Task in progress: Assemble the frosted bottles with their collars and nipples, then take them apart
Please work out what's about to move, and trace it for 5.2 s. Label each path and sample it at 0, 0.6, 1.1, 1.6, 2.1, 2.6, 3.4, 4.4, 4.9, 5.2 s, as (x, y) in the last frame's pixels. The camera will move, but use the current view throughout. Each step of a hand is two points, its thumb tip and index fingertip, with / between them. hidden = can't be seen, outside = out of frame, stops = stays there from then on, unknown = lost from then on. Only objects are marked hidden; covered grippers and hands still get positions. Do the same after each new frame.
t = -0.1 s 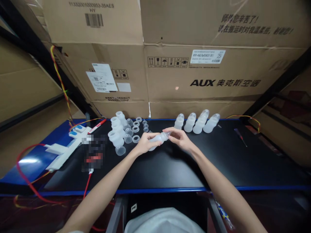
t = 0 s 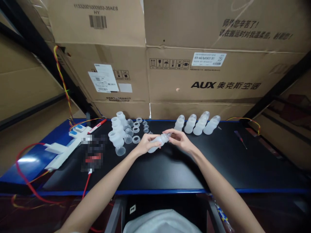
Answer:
frosted bottle: (155, 144) (157, 140) (160, 144) (157, 141) (162, 146) (166, 140) (168, 139) (178, 145) (169, 139) (167, 137)
collar with nipple: (165, 138) (164, 138) (166, 141) (163, 138) (169, 142) (169, 134) (162, 136) (174, 134) (167, 130) (168, 132)
clear dome cap: (121, 150) (121, 150) (121, 150) (121, 150) (121, 150) (129, 144) (149, 130) (170, 130) (166, 125) (168, 128)
left hand: (162, 143)/(163, 141) (164, 144)/(164, 137) (166, 147)/(167, 137) (165, 145)/(164, 136) (169, 151)/(168, 138) (141, 146)/(142, 141) (143, 131)/(142, 123) (167, 129)/(169, 125) (165, 131)/(165, 125) (167, 136)/(165, 129)
right hand: (168, 139)/(163, 133) (168, 140)/(166, 130) (168, 132)/(174, 144) (167, 141)/(164, 134) (167, 138)/(173, 142) (165, 135)/(169, 126) (160, 143)/(161, 132) (172, 135)/(164, 137) (166, 136)/(164, 131) (164, 140)/(166, 131)

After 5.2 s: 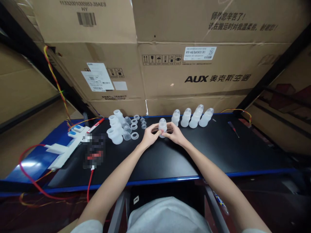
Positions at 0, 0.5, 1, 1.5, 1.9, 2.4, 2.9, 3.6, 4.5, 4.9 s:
frosted bottle: (163, 131) (163, 126) (165, 119) stops
collar with nipple: (163, 125) (163, 120) (165, 114) stops
frosted collar ring: (135, 135) (135, 135) (135, 135) (135, 135) hidden hidden hidden (137, 133) (157, 131) (158, 130)
clear nipple: hidden hidden hidden hidden (149, 130) (153, 130) (158, 135) (159, 133) (159, 131) (160, 130)
clear dome cap: (163, 122) (163, 117) (166, 111) stops
left hand: (164, 130)/(162, 124) (161, 131)/(161, 123) (156, 131)/(157, 130) (155, 129)/(154, 129) (146, 126)/(143, 126) (150, 127)/(151, 128) (149, 127)/(150, 125) (140, 135)/(137, 133) (160, 135)/(158, 128) (160, 135)/(158, 128)
right hand: (161, 134)/(163, 126) (165, 130)/(167, 131) (160, 135)/(158, 129) (159, 136)/(157, 131) (159, 137)/(156, 132) (158, 138)/(156, 130) (158, 137)/(158, 136) (159, 134)/(158, 132) (161, 129)/(161, 123) (162, 131)/(160, 121)

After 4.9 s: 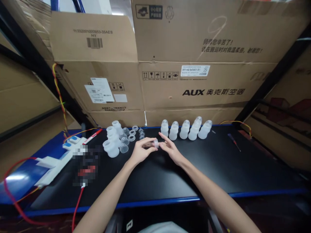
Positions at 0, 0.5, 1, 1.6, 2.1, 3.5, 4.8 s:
frosted bottle: (111, 148) (111, 148) (111, 148) (111, 147) (149, 142) (147, 154) (159, 147)
frosted collar ring: (155, 143) (156, 145) (155, 148) (156, 151) (162, 138) (156, 147) (163, 138)
clear nipple: (157, 144) (156, 145) (155, 148) (156, 150) (163, 137) (159, 145) (164, 137)
left hand: (158, 148)/(156, 140) (159, 150)/(159, 140) (157, 154)/(159, 140) (117, 142)/(105, 136) (149, 146)/(155, 134) (151, 148)/(156, 145) (160, 150)/(160, 141)
right hand: (160, 144)/(158, 133) (158, 149)/(158, 132) (159, 149)/(156, 138) (155, 154)/(154, 144) (161, 142)/(162, 135) (158, 150)/(157, 139) (161, 139)/(165, 134)

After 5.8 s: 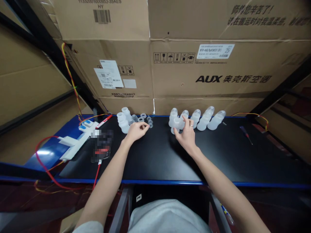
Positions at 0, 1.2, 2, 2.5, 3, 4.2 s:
clear nipple: (151, 126) hidden hidden hidden (166, 136) (166, 139)
clear dome cap: hidden (162, 139) (159, 126) (159, 126) (159, 126) (165, 117)
left hand: (149, 126)/(148, 128) (149, 123)/(150, 124) (151, 126)/(151, 128) (164, 133)/(163, 135) (162, 139)/(163, 136) (168, 118)/(165, 115)
right hand: (175, 128)/(181, 117) (161, 141)/(160, 134) (162, 143)/(159, 139) (162, 140)/(162, 137) (165, 138)/(165, 135) (166, 141)/(165, 138)

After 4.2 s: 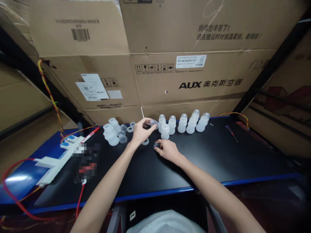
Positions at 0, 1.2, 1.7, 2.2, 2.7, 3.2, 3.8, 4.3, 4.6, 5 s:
frosted bottle: (111, 137) (111, 137) (111, 137) (111, 137) (111, 137) (111, 137) (107, 130) (118, 133) (146, 142) (150, 144)
frosted collar ring: (145, 142) hidden (148, 137) (152, 140) (153, 140) (152, 145) (149, 148) (151, 147) (155, 137) (153, 139)
clear nipple: (156, 146) (157, 141) (156, 139) (154, 141) (153, 141) (151, 145) (149, 147) (151, 146) (155, 136) (154, 138)
clear dome cap: (154, 124) (167, 124) stops
left hand: (156, 125)/(154, 122) (156, 130)/(156, 123) (150, 140)/(150, 135) (153, 145)/(153, 137) (154, 146)/(154, 137) (152, 150)/(152, 131) (118, 128)/(107, 124) (124, 128)/(118, 126) (151, 139)/(146, 128) (156, 146)/(154, 142)
right hand: (156, 148)/(156, 145) (155, 143)/(157, 142) (157, 143)/(155, 136) (156, 144)/(151, 136) (154, 154)/(153, 130) (152, 149)/(150, 143) (150, 151)/(151, 147) (151, 149)/(150, 145) (156, 141)/(156, 135) (155, 142)/(153, 137)

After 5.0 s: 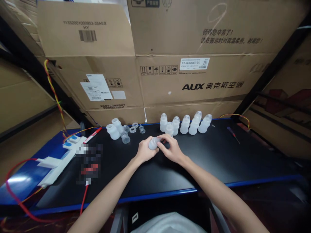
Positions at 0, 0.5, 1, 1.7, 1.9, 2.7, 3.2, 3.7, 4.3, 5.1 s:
frosted bottle: (153, 145) (151, 147) (152, 146) (152, 147) (154, 150) (155, 146) (152, 141) (164, 140) (160, 142) (163, 145)
frosted collar ring: (156, 140) (154, 145) (155, 143) (156, 145) (158, 147) (159, 145) (163, 138) (164, 134) (154, 139) (156, 142)
clear dome cap: (126, 138) (126, 138) (126, 138) (126, 138) (126, 138) (126, 138) (132, 139) (137, 140) (144, 134) (153, 140)
left hand: (158, 148)/(156, 143) (156, 151)/(158, 142) (155, 150)/(156, 145) (157, 151)/(157, 147) (157, 152)/(156, 149) (156, 145)/(157, 141) (135, 134)/(135, 130) (140, 138)/(137, 136) (143, 131)/(143, 130) (155, 142)/(155, 136)
right hand: (158, 144)/(157, 139) (158, 145)/(154, 142) (157, 146)/(154, 140) (155, 150)/(154, 139) (154, 148)/(160, 148) (155, 142)/(163, 148) (160, 143)/(162, 130) (163, 140)/(165, 130) (158, 144)/(158, 131) (155, 149)/(161, 135)

